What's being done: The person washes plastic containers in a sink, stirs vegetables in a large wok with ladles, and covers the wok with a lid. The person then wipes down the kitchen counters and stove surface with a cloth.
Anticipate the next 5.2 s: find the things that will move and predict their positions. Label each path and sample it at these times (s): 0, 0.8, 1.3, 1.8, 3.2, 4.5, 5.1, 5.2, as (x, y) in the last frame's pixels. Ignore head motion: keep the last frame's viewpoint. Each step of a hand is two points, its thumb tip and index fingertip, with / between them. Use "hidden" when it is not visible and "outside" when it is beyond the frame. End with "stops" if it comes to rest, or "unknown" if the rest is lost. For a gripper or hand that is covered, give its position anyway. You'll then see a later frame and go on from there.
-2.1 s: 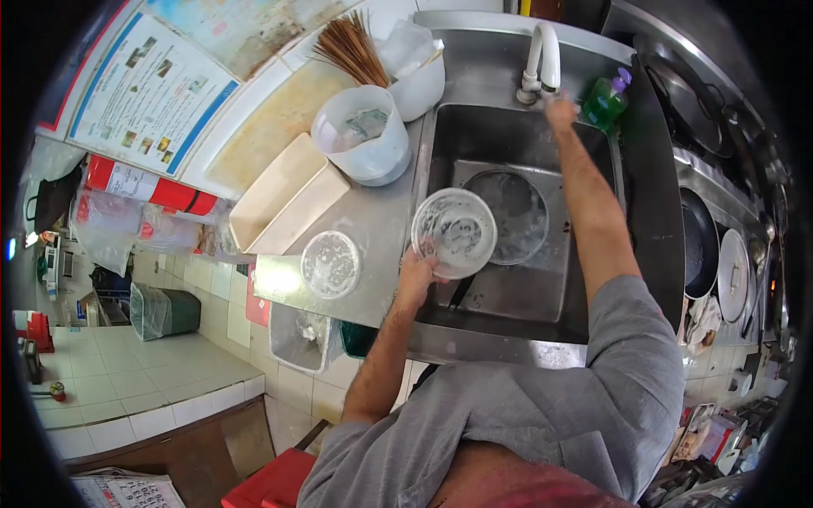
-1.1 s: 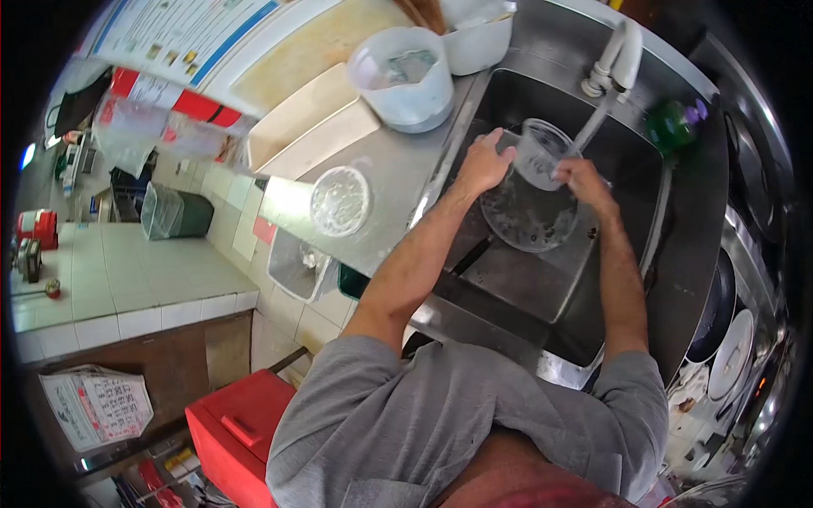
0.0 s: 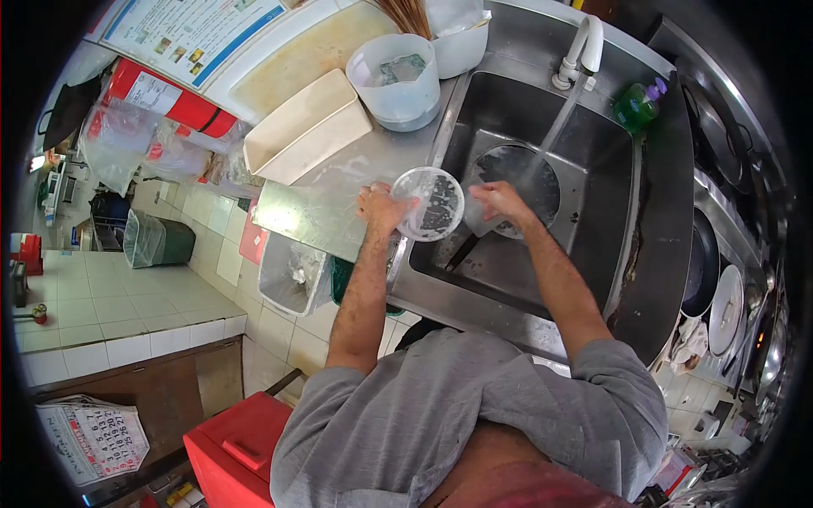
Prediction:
clear round plastic container: (483, 210) (559, 164) (571, 120) (548, 136) (568, 216) (523, 120) (554, 161) (546, 176)
clear round plastic lid: (427, 203) (549, 163) (539, 135) (530, 136) (541, 112) (477, 204) (559, 142) (577, 139)
left hand: (416, 203)/(384, 190) (386, 172)/(358, 158) (333, 186)/(315, 168) (475, 184)/(461, 155) (547, 126)/(547, 120) (480, 190)/(475, 188) (551, 142)/(547, 133) (570, 136)/(567, 128)
right hand: (475, 192)/(477, 199) (567, 154)/(572, 159) (555, 133)/(560, 131) (550, 134)/(555, 134) (569, 225)/(571, 225) (550, 114)/(542, 123) (553, 179)/(555, 178) (552, 183)/(553, 185)

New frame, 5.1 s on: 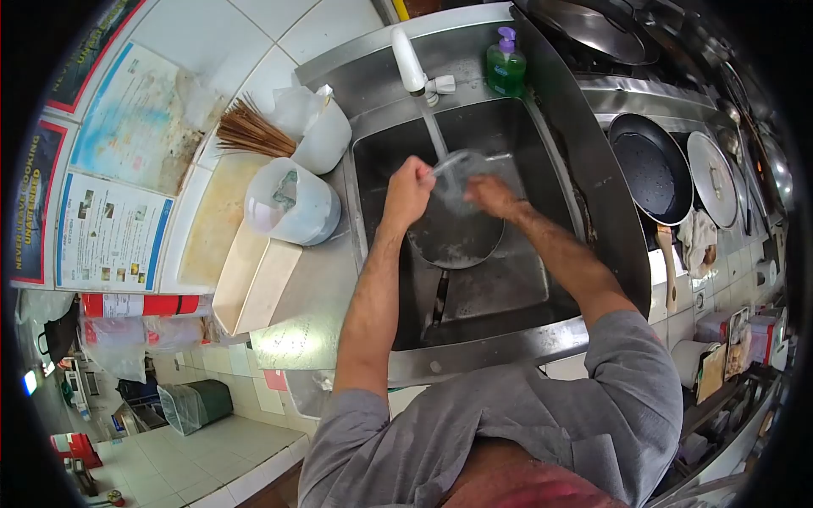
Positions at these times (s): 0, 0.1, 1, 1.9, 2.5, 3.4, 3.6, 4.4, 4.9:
clear round plastic container: (460, 180) (459, 202) (468, 181) (451, 179) (478, 163) (431, 217) (447, 218) (591, 425) (669, 454)
clear round plastic lid: (447, 166) (462, 149) (389, 224) (428, 168) (471, 154) (405, 240) (413, 246) (525, 311) (687, 454)
left hand: (433, 179)/(424, 173) (449, 157)/(441, 152) (377, 226)/(374, 204) (443, 173)/(443, 169) (468, 156)/(463, 151) (377, 244)/(383, 243) (386, 241)/(392, 240) (482, 325)/(484, 306) (673, 454)/(680, 457)
right hand: (468, 198)/(471, 195) (468, 205)/(471, 204) (508, 171)/(500, 187) (434, 146)/(432, 146) (462, 96)/(457, 80) (442, 182)/(437, 199) (468, 184)/(457, 200) (565, 440)/(570, 442) (639, 474)/(640, 474)

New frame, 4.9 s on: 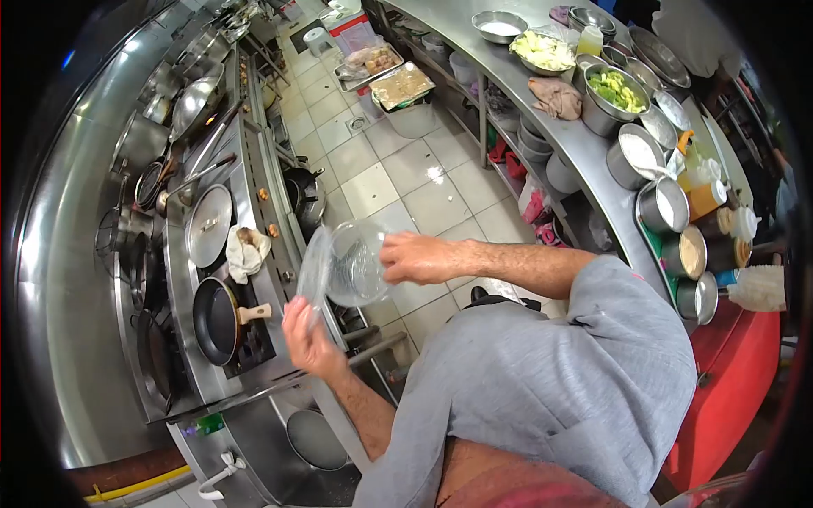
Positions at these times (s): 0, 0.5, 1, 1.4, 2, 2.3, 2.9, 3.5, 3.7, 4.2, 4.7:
clear round plastic container: (357, 263) (425, 150) (448, 121) (438, 95) (448, 108) (458, 101) (459, 94) (459, 80) (467, 81) (465, 68) (462, 62)
clear round plastic lid: (314, 277) (355, 141) (387, 75) (431, 43) (453, 65) hidden hidden hidden hidden hidden hidden
stack of translucent plastic containers: (465, 70) (465, 70) (465, 70) (465, 70) (465, 70) (465, 70) (459, 66) (432, 43) (427, 37) (446, 52) (447, 50)
left hand: (316, 314)/(310, 306) (357, 161)/(359, 149) (387, 87)/(391, 78) (439, 53)/(443, 47) (461, 74)/(463, 72) (457, 63)/(453, 58) (454, 66)/(453, 68) (431, 45)/(425, 49) (427, 40)/(422, 44) (452, 56)/(441, 58) (461, 51)/(452, 58)
right hand: (404, 283)/(402, 283) (447, 165)/(443, 163) (447, 128)/(457, 135) (452, 100)/(449, 97) (462, 110)/(469, 101) (464, 102)/(474, 101) (463, 96)/(471, 95) (464, 82)/(474, 79) (470, 82)/(482, 80) (477, 64)/(475, 67) (476, 58)/(472, 61)

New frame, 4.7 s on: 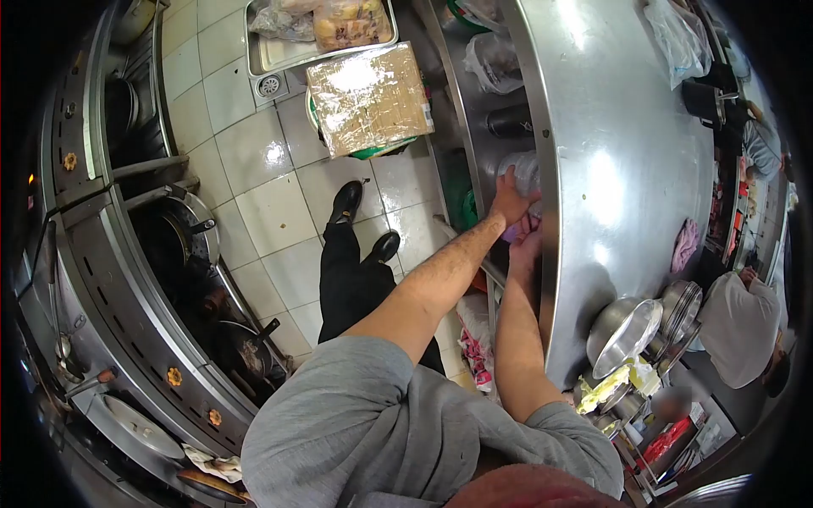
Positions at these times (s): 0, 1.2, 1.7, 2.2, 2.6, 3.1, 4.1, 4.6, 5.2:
left hand: (540, 198)/(509, 166) (287, 202)/(285, 199) (257, 264)/(258, 266) (261, 203)/(255, 195) (177, 286)/(165, 257) (199, 351)/(181, 329) (78, 288)/(78, 289) (138, 238)/(148, 242) (139, 228)/(145, 226)
right hand: (547, 217)/(538, 211) (451, 236)/(459, 218) (529, 197)/(516, 192) (523, 208)/(509, 195) (381, 109)/(382, 109) (249, 144)/(252, 137) unknown

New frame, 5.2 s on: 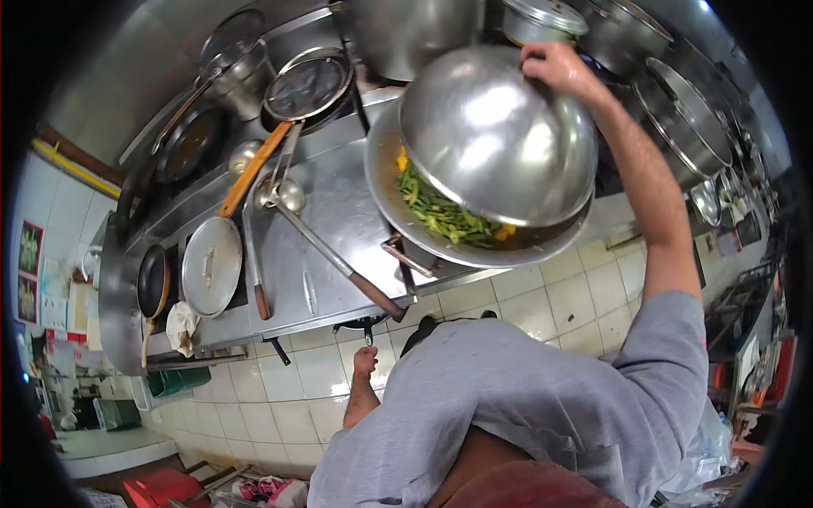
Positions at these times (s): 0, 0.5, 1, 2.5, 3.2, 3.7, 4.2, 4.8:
domed steel wok lid: (498, 135) (577, 136) (592, 143) (602, 139) stops
long ladle with dark wooden handle: (330, 254) (330, 254) (330, 254) (381, 304) (591, 176) (593, 108) (559, 62) (601, 116)
long all-metal serving spoon: (301, 248) (301, 248) (301, 248) (319, 303) (366, 218) (371, 172) (405, 140) (420, 87)
mixed green and orange vegetables: (447, 210) (447, 210) (447, 210) (447, 210) (447, 210) (447, 210) (447, 210) (482, 175)
left hand: (376, 347)/(376, 348) (423, 362)/(423, 362) (408, 356)/(407, 357) (311, 366)/(315, 368) (340, 254)/(330, 253) (311, 128)/(341, 155) (379, 69)/(394, 92) (454, 54)/(449, 86)
right hand: (525, 67)/(525, 62) (621, 94)/(617, 89) (626, 104)/(624, 96) (453, 356)/(416, 326) (626, 229)/(609, 203) (648, 89)/(639, 93) (579, 25)/(584, 38) (641, 138)/(646, 132)

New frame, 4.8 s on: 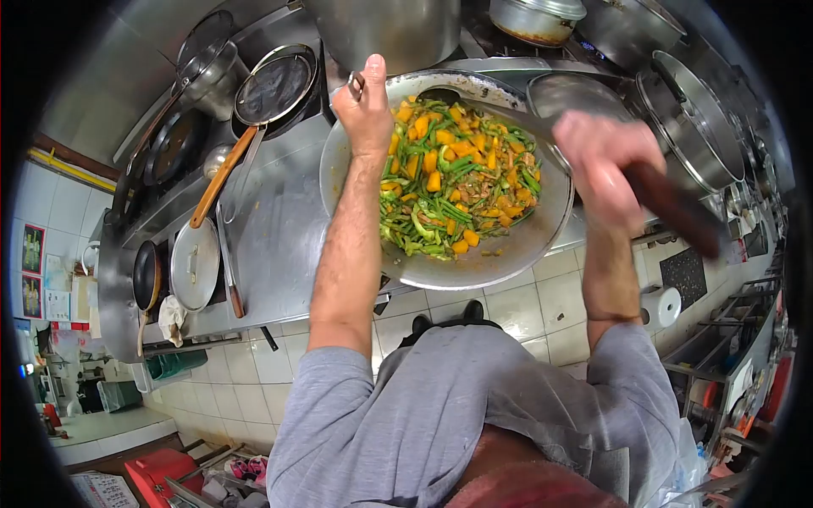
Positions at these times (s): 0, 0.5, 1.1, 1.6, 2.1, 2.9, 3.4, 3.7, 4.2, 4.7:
long ladle with dark wooden handle: (553, 133) (504, 72) (559, 117) (576, 205) (516, 104) (577, 139) (557, 231) (505, 213) (449, 102) (566, 113)
long all-metal serving spoon: (361, 95) (324, 99) (365, 111) (354, 209) (332, 152) (361, 127) (375, 242) (403, 175) (325, 161) (343, 193)
mixed green and orange vegetables: (455, 175) (444, 180) (454, 178) (446, 189) (447, 188) (452, 186) (443, 190) (446, 190) (448, 188) (459, 183)
left hand: (375, 62)/(374, 100) (322, 78)/(330, 104) (356, 71)/(357, 99) (345, 186)/(347, 216) (328, 127)/(339, 148) (346, 85)/(342, 119) (389, 234)/(359, 265) (409, 160)/(406, 189) (323, 141)/(336, 167) (324, 107)/(336, 124)
right hand: (594, 176)/(609, 164) (465, 32)/(481, 42) (637, 122)/(634, 129) (686, 355)/(696, 316) (449, 120)/(480, 108) (699, 211)/(696, 207) (607, 369)/(631, 350) (472, 278)/(499, 282) (429, 119)/(442, 110) (627, 86)/(631, 100)

